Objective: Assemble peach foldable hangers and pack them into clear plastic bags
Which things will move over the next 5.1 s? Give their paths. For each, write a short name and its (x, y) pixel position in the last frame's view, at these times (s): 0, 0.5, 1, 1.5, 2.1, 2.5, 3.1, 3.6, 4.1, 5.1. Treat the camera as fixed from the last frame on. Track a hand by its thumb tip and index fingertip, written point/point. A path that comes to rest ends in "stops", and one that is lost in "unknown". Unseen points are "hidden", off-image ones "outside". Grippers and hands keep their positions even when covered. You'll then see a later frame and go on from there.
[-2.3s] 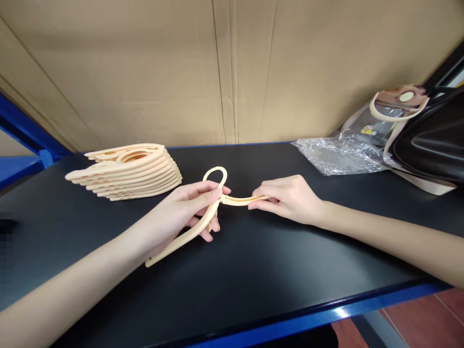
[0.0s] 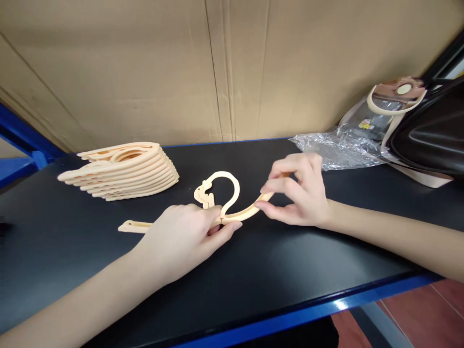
peach foldable hanger body with hook: (222, 215) (233, 224) (261, 194) (258, 193) (258, 195) (256, 198) (255, 198) (255, 198) (255, 198) (252, 189)
peach hanger extension clip arm: (210, 202) (210, 202) (210, 202) (210, 202) (210, 202) (210, 202) (210, 202) (204, 204) (196, 202) (231, 214)
peach hanger extension clip arm: (201, 194) (201, 194) (201, 194) (201, 194) (201, 194) (202, 209) (202, 190) (197, 195) (182, 194) (165, 199)
left hand: (236, 221)/(202, 238) (242, 233)/(206, 247) (234, 218)/(229, 220) (232, 209)/(230, 204) (233, 210)/(236, 206) (212, 194)/(200, 200) (208, 203)/(196, 214) (201, 208)/(190, 222) (192, 207)/(181, 222) (225, 206)/(221, 213)
right hand: (253, 201)/(260, 192) (250, 238)/(236, 210) (262, 178)/(261, 178) (264, 179)/(256, 188) (260, 180)/(255, 190) (257, 183)/(253, 194) (254, 187)/(250, 196) (254, 188)/(250, 197) (253, 188)/(249, 198) (249, 212)/(241, 208)

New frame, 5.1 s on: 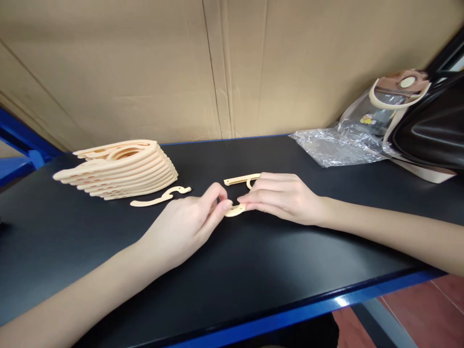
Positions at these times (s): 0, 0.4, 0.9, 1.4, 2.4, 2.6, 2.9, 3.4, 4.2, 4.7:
peach foldable hanger body with hook: (252, 186) (251, 192) (246, 192) (255, 179) (257, 180) (257, 181) (257, 183) (254, 192) (255, 194) (265, 209)
peach hanger extension clip arm: (231, 212) (227, 207) (221, 205) (222, 204) (223, 210) (223, 212) (224, 215) (224, 214) (225, 223) (203, 228)
left hand: (225, 203)/(220, 211) (227, 208)/(218, 222) (227, 208)/(213, 222) (223, 200)/(207, 222) (236, 215)/(208, 227) (240, 219)/(210, 224) (238, 217)/(208, 224) (237, 218)/(209, 221) (243, 227)/(213, 226) (226, 241)/(228, 253)
right hand: (249, 209)/(241, 205) (244, 219)/(240, 203) (244, 210)/(247, 206) (245, 208)/(250, 210) (246, 212)/(252, 213) (245, 213)/(250, 214) (244, 213)/(251, 214) (243, 213)/(252, 215) (244, 217)/(255, 217) (244, 200)/(251, 204)

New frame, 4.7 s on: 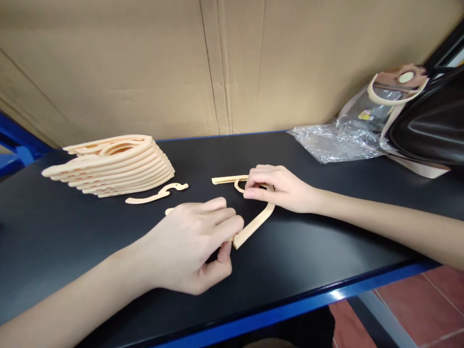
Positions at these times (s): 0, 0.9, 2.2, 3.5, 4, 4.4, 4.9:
peach foldable hanger body with hook: (262, 205) (259, 192) (229, 198) (219, 195) (221, 190) (226, 190) (206, 199)
peach hanger extension clip arm: (199, 224) (226, 200) (222, 173) (211, 172) stops
peach hanger extension clip arm: (158, 194) (158, 194) hidden (201, 204) (223, 259) (232, 264) (252, 252)
left hand: (224, 237)/(225, 249) (241, 231)/(231, 220) (210, 189)/(215, 187) (241, 230)/(234, 233) (213, 211)/(223, 211) (222, 203)/(225, 201) (212, 191)/(209, 183)
right hand: (242, 196)/(249, 200) (252, 169)/(250, 177) (255, 196)/(234, 198) (244, 212)/(239, 206) (247, 193)/(243, 192) (244, 255)/(232, 234) (247, 282)/(243, 237)

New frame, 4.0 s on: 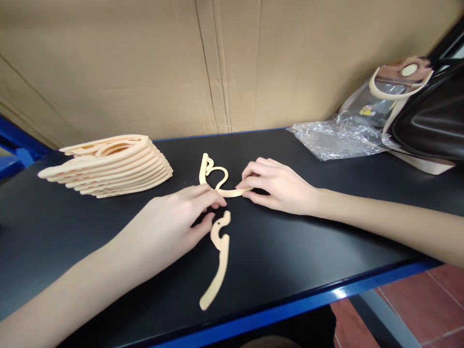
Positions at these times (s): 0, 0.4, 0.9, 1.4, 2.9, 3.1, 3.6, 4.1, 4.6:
peach foldable hanger body with hook: (219, 189) (223, 189) (203, 198) (197, 200) (191, 185) stops
peach hanger extension clip arm: (207, 168) (207, 167) (209, 169) (204, 171) (186, 175) (189, 174) (191, 170) stops
peach hanger extension clip arm: (221, 259) (230, 264) (250, 251) (246, 176) (249, 194) (251, 194) (249, 188) (249, 189) (249, 195)
left hand: (210, 211)/(221, 211) (220, 202)/(223, 200) (209, 191)/(207, 182) (194, 194)/(202, 186) (225, 200)/(220, 207) (226, 204)/(224, 205) (225, 200)/(226, 204) (230, 202)/(233, 193) (231, 207)/(238, 196)
right hand: (245, 192)/(241, 192) (242, 255)/(230, 234) (245, 282)/(241, 237) (262, 174)/(248, 181) (250, 189)/(251, 193) (251, 189)/(250, 191) (243, 192)/(244, 185) (243, 196)/(243, 194) (244, 203)/(251, 209)

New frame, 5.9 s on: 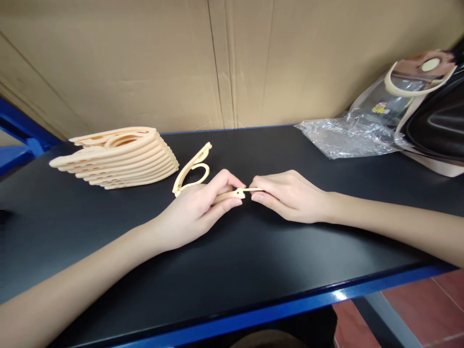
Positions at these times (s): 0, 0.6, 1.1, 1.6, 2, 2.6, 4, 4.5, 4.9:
peach foldable hanger body with hook: (196, 180) (197, 182) (198, 185) (198, 186) (199, 186) (215, 198) (212, 196) (233, 199) (242, 196)
peach hanger extension clip arm: (197, 159) (194, 161) (196, 163) (199, 164) (201, 163) hidden (205, 162) (227, 177) (229, 182)
peach hanger extension clip arm: (256, 189) (253, 196) (252, 200) (253, 202) (254, 203) (260, 199) (254, 196) (244, 188) (250, 187)
left hand: (242, 199)/(239, 194) (242, 201)/(236, 201) (244, 204)/(238, 205) (243, 207)/(240, 205) (241, 208)/(242, 201) (229, 188)/(229, 180) (211, 177)/(212, 173) (215, 184)/(229, 179) (218, 191)/(232, 167)
right hand: (251, 199)/(258, 202) (252, 202)/(258, 203) (251, 208)/(262, 204) (249, 211)/(261, 204) (249, 213)/(262, 205) (254, 203)/(261, 205) (259, 205)/(246, 201) (258, 180)/(250, 180) (256, 176)/(254, 177)

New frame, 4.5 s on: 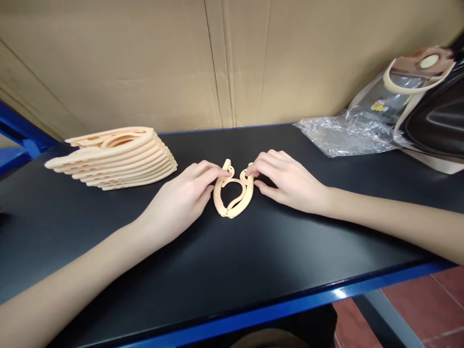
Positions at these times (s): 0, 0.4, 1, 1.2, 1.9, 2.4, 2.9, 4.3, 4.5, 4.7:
peach foldable hanger body with hook: (232, 198) (242, 196) (245, 195) (244, 193) (230, 174) (233, 175) (231, 177) (94, 129) (98, 130) (99, 131)
peach hanger extension clip arm: (225, 177) (228, 182) (225, 202) (224, 203) (213, 188) (216, 191) hidden hidden hidden hidden
peach hanger extension clip arm: (244, 188) (249, 186) (232, 186) (230, 185) (218, 165) hidden hidden hidden hidden hidden
left hand: (213, 183)/(228, 179) (217, 191)/(231, 166) (240, 212)/(233, 168) (242, 214)/(233, 173) (235, 195)/(221, 155) (234, 201)/(226, 152) (227, 195)/(229, 159) (100, 140)/(109, 123) stops
right hand: (258, 179)/(250, 180) (255, 175)/(253, 177) (254, 184)/(247, 169) (254, 177)/(247, 161) (255, 169)/(244, 146) (256, 173)/(243, 142) (254, 173)/(241, 143) (251, 170)/(242, 166) stops

